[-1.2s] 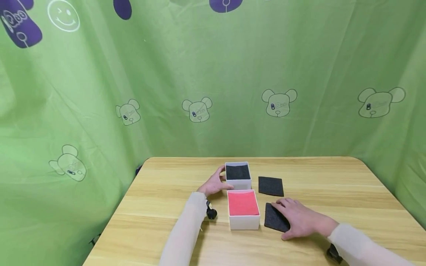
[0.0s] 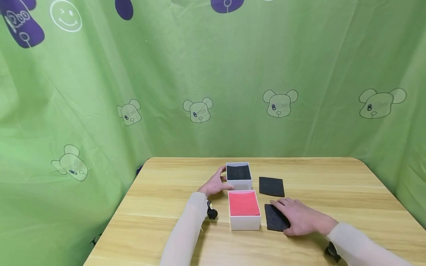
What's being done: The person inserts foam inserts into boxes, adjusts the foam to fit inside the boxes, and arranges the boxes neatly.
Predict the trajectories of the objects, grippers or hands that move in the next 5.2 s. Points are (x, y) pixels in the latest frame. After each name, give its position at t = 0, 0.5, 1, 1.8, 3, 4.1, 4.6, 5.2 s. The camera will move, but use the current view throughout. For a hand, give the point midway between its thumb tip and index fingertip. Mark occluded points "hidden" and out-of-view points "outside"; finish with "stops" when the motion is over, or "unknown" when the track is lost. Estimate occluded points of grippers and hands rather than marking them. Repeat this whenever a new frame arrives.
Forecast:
black foam insert: (278, 218) (277, 217) (276, 211) (271, 183) (242, 171) (237, 171) stops
right hand: (286, 214) (285, 214) (286, 208) (280, 181) (250, 170) (246, 171) stops

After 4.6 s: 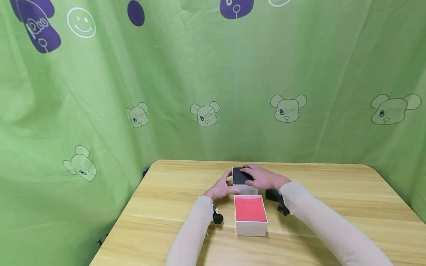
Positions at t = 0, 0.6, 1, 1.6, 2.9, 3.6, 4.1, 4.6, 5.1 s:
right hand: (253, 175) (252, 175) (255, 175) (259, 176) (263, 180) (263, 177) (256, 176) (252, 177) (249, 178)

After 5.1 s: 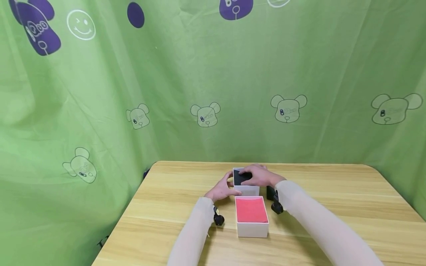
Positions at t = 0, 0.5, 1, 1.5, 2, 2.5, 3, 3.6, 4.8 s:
black foam insert: (271, 194) (271, 194) (271, 194) (271, 194) (279, 193) (278, 192) (275, 191) (270, 179) (254, 173)
right hand: (250, 178) (250, 180) (263, 173) (287, 184) (292, 191) (289, 191) (286, 189) (281, 179) (264, 171)

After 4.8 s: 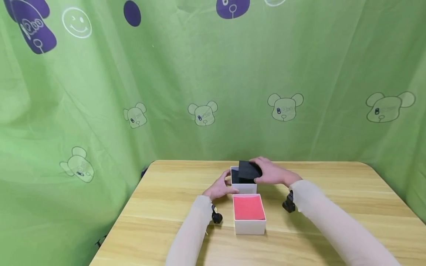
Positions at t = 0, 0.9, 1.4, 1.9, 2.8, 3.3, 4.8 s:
black foam insert: (251, 171) (243, 175) stops
right hand: (261, 169) (254, 174) (253, 174) (253, 173) (251, 174) (250, 175) (257, 176)

